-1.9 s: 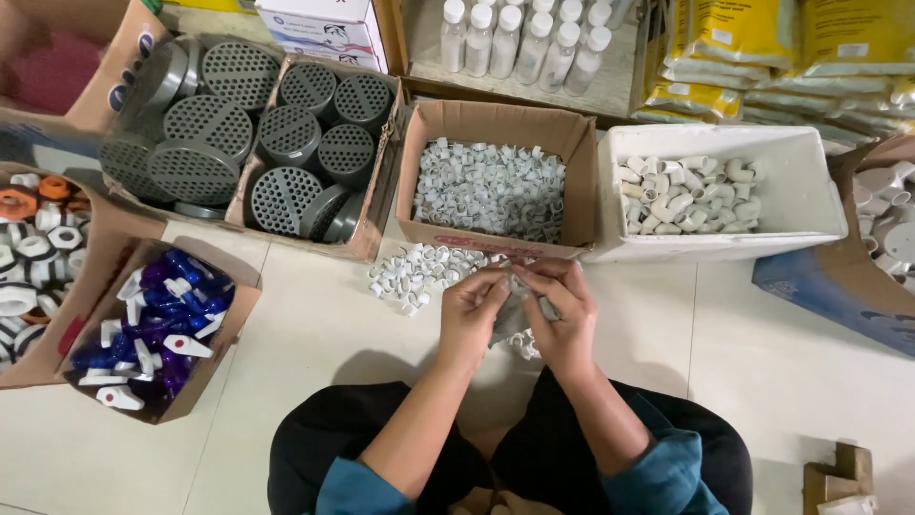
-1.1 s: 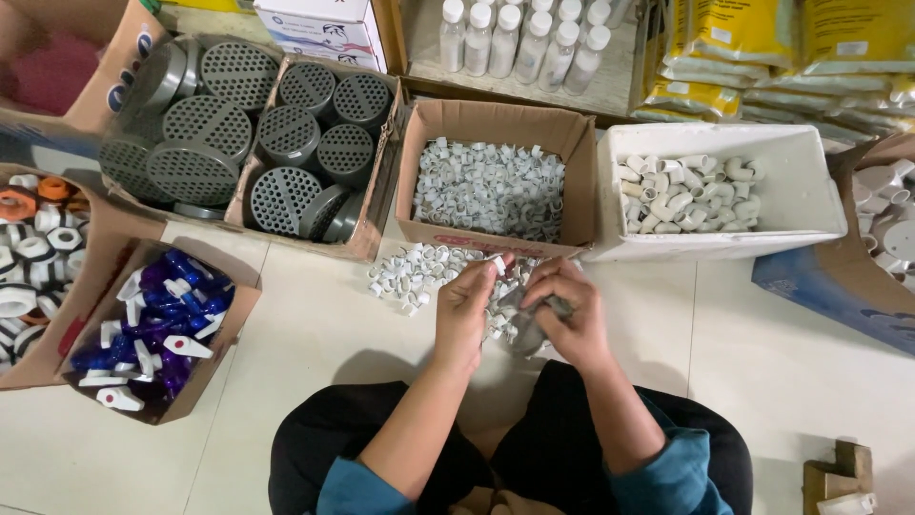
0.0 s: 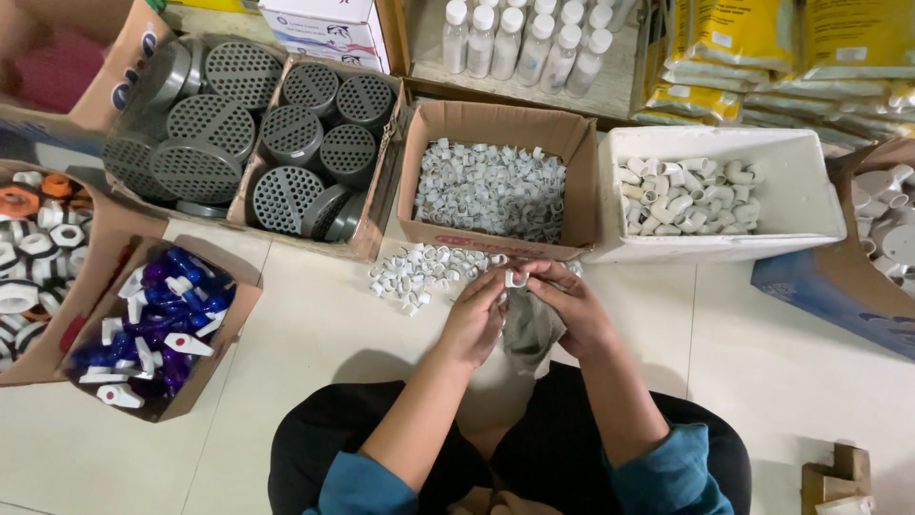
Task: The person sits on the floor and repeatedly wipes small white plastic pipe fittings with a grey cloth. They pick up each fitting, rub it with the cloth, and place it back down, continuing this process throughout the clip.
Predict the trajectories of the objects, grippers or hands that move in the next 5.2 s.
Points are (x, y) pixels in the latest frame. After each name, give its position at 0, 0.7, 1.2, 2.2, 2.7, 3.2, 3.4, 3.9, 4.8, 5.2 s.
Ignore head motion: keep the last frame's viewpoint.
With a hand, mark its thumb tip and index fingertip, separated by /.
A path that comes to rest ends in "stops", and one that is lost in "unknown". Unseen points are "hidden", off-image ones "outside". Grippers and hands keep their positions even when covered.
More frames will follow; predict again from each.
grey cloth: (530, 326) (549, 276) (555, 294) (543, 319) (541, 322) (548, 325) (548, 325) (541, 335) (546, 335) (526, 332)
small white pipe fitting: (516, 278) (544, 228) hidden hidden hidden hidden hidden hidden hidden hidden
small white pipe fitting: hidden hidden (473, 292) (534, 291) (532, 301) (528, 305) (522, 302) (531, 305) (528, 296) (530, 290)
left hand: (518, 268)/(527, 264) (514, 323)/(499, 307) (490, 315)/(486, 307) (542, 306)/(528, 278) (540, 310)/(537, 287) (531, 303)/(535, 298) (531, 304)/(529, 301) (535, 314)/(531, 307) (535, 308)/(518, 303) (529, 297)/(524, 289)
right hand: (526, 278)/(521, 264) (543, 234)/(547, 229) (565, 281)/(564, 263) (556, 298)/(564, 286) (546, 305)/(533, 300) (561, 305)/(551, 300) (561, 301)/(551, 299) (547, 303)/(544, 293) (551, 302)/(551, 292) (535, 305)/(534, 294)

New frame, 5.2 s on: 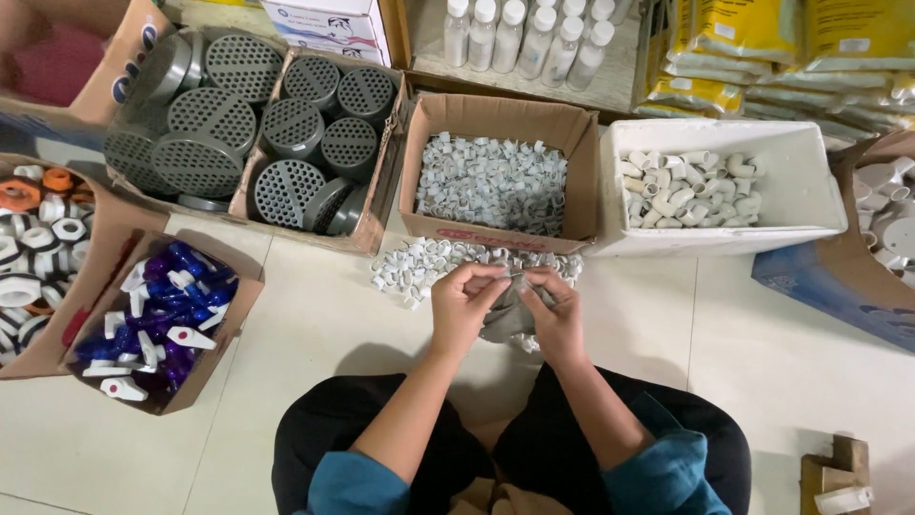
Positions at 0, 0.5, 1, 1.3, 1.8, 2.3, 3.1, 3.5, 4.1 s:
grey cloth: (509, 315) (516, 311) (522, 301) (540, 302) (526, 320) (531, 230) (519, 321) (525, 329) (519, 317)
small white pipe fitting: (512, 273) (519, 274) (517, 274) (519, 275) (513, 279) (548, 190) hidden hidden hidden
small white pipe fitting: hidden hidden hidden hidden hidden hidden (476, 298) (471, 300) (511, 287)
left hand: (511, 280)/(505, 271) (514, 281)/(514, 272) (513, 283)/(515, 275) (514, 279)/(513, 269) (507, 278)/(506, 278) (523, 349)/(520, 323) (485, 335)/(485, 308) (483, 322)/(480, 312) (510, 304)/(516, 271)
right hand: (517, 289)/(516, 278) (529, 282)/(532, 276) (529, 275)/(534, 267) (553, 258)/(557, 250) (514, 298)/(519, 275) (540, 202)/(550, 175) (515, 293)/(519, 278) (507, 314)/(519, 280) (526, 306)/(519, 292)

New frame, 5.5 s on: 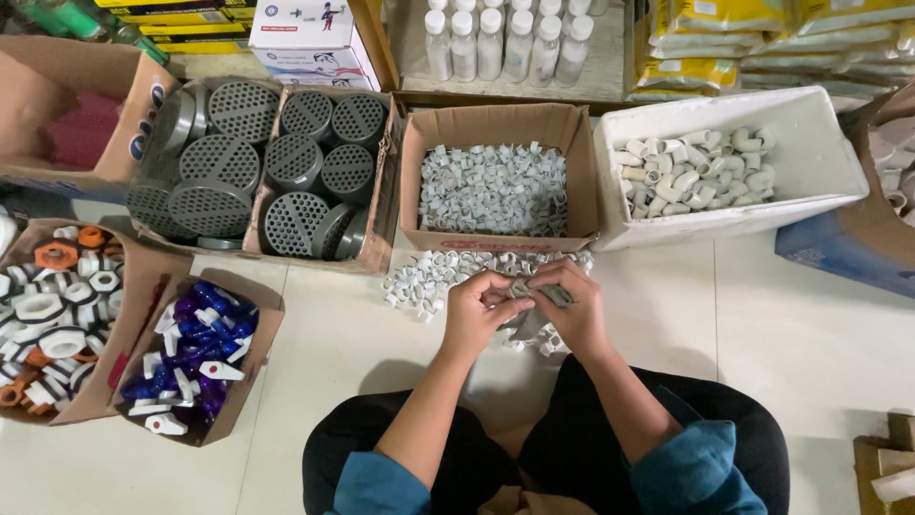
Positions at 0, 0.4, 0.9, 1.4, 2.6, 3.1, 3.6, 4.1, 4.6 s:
grey cloth: (526, 318) (546, 289) (532, 302) (526, 300) (530, 325) (531, 303) (531, 322) (536, 318) (535, 214)
small white pipe fitting: (518, 289) (515, 283) (524, 284) (517, 276) (529, 292) (523, 287) (530, 294) (527, 276) (547, 171)
left hand: (532, 300)/(519, 282) (524, 294)/(502, 265) (529, 292)/(507, 268) (513, 280)/(509, 266) (539, 300)/(524, 286) (533, 295)/(508, 274) (533, 306)/(525, 284) (525, 294)/(515, 264) (515, 316)/(510, 299)
right hand: (526, 291)/(529, 284) (543, 272)/(541, 266) (542, 271)/(536, 268) (535, 281)/(530, 273) (546, 272)/(538, 273) (533, 278)/(531, 272) (537, 273)/(532, 272) (531, 276)/(529, 266) (536, 176)/(546, 170)

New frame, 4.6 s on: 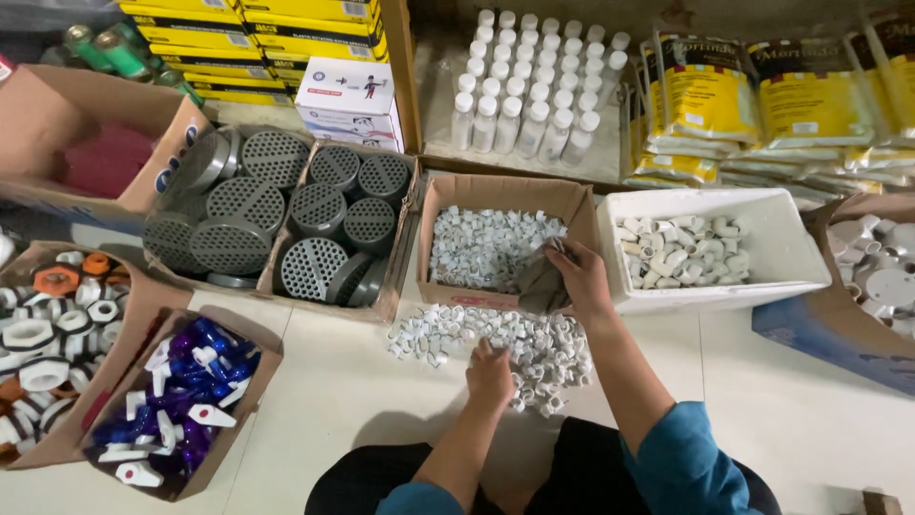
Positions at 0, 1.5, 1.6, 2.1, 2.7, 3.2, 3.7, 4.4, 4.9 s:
grey cloth: (542, 282) (521, 401) (527, 393) (533, 376) (526, 398) (541, 391) (549, 372) (534, 373) (530, 373)
left hand: (511, 378)/(506, 359) (518, 364)/(530, 365) (517, 360)/(522, 358) (529, 367)/(518, 355) (533, 369)/(527, 345) (532, 372)/(529, 346) (540, 370)/(530, 342) (521, 370)/(515, 325) (528, 351)/(525, 329)
right hand: (546, 248)/(553, 243) (525, 358)/(526, 365) (524, 357)/(532, 357) (522, 373)/(522, 360) (527, 367)/(523, 353) (536, 371)/(526, 358) (545, 358)/(532, 356) (542, 357)/(519, 357) (536, 343)/(534, 332)

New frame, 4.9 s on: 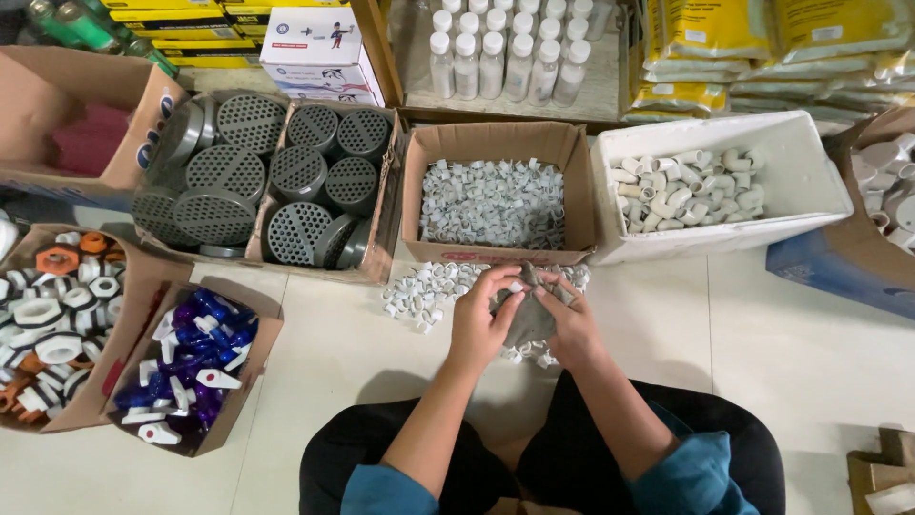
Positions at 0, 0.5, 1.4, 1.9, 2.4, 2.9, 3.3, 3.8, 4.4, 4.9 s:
grey cloth: (530, 316) (516, 335) (544, 292) (531, 263) (522, 338) (516, 338) (518, 332) (516, 333) (515, 349) (525, 329)
small white pipe fitting: (516, 288) (508, 285) (546, 248) hidden hidden hidden hidden hidden hidden hidden
small white pipe fitting: hidden hidden hidden (438, 290) (460, 288) (506, 306) (505, 304) (508, 306) (500, 299) (515, 301)
left hand: (522, 292)/(518, 270) (511, 289)/(526, 271) (483, 296)/(452, 281) (474, 311)/(457, 298) (467, 294)/(458, 284) (506, 312)/(504, 297) (508, 315)/(497, 295) (518, 316)/(499, 309) (512, 309)/(495, 299) (521, 315)/(511, 300)
right hand: (535, 286)/(533, 275) (516, 299)/(524, 296) (539, 251)/(544, 243) (528, 238)/(531, 219) (528, 329)/(532, 309) (525, 303)/(526, 297) (517, 312)/(517, 303) (515, 309)/(517, 303) (501, 334)/(500, 325) (522, 307)/(518, 303)

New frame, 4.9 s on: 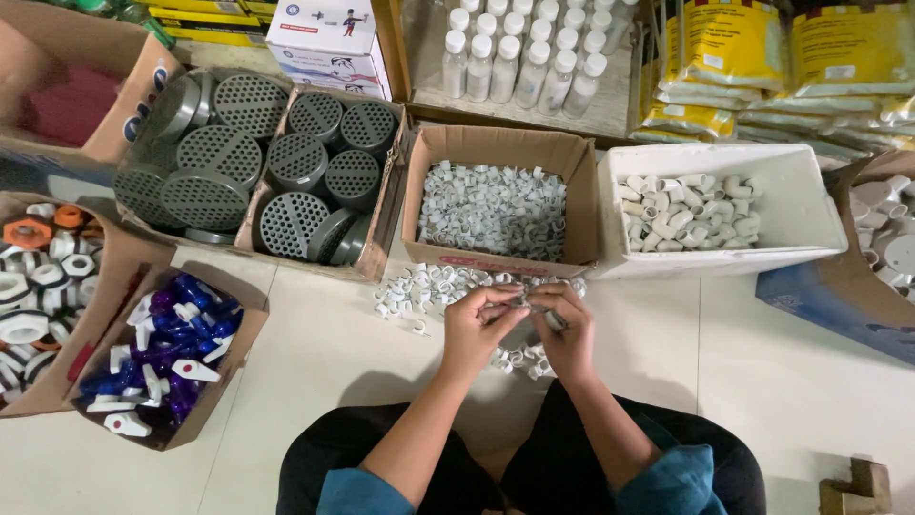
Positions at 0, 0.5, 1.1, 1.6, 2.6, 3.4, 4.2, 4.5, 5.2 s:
grey cloth: (529, 326) (529, 318) (528, 330) (523, 350) (517, 364) (549, 310) (517, 330) (513, 323) (525, 322)
small white pipe fitting: (522, 298) (510, 306) (519, 309) (517, 310) (505, 309) (544, 254) hidden hidden hidden
small white pipe fitting: hidden hidden hidden hidden hidden hidden (460, 290) (510, 289) (515, 295)
left hand: (528, 312)/(519, 297) (514, 312)/(507, 278) (515, 306)/(518, 292) (510, 312)/(506, 285) (498, 294)/(500, 305) (482, 324)/(464, 301) (468, 312)/(465, 301) (505, 296)/(511, 278) (510, 295)/(512, 291)
right hand: (527, 304)/(524, 300) (522, 309)/(515, 305) (540, 302)/(541, 295) (528, 310)/(520, 310) (517, 322)/(509, 317) (546, 262)/(547, 255) (501, 299)/(506, 278) (514, 327)/(499, 296) (508, 294)/(523, 283)

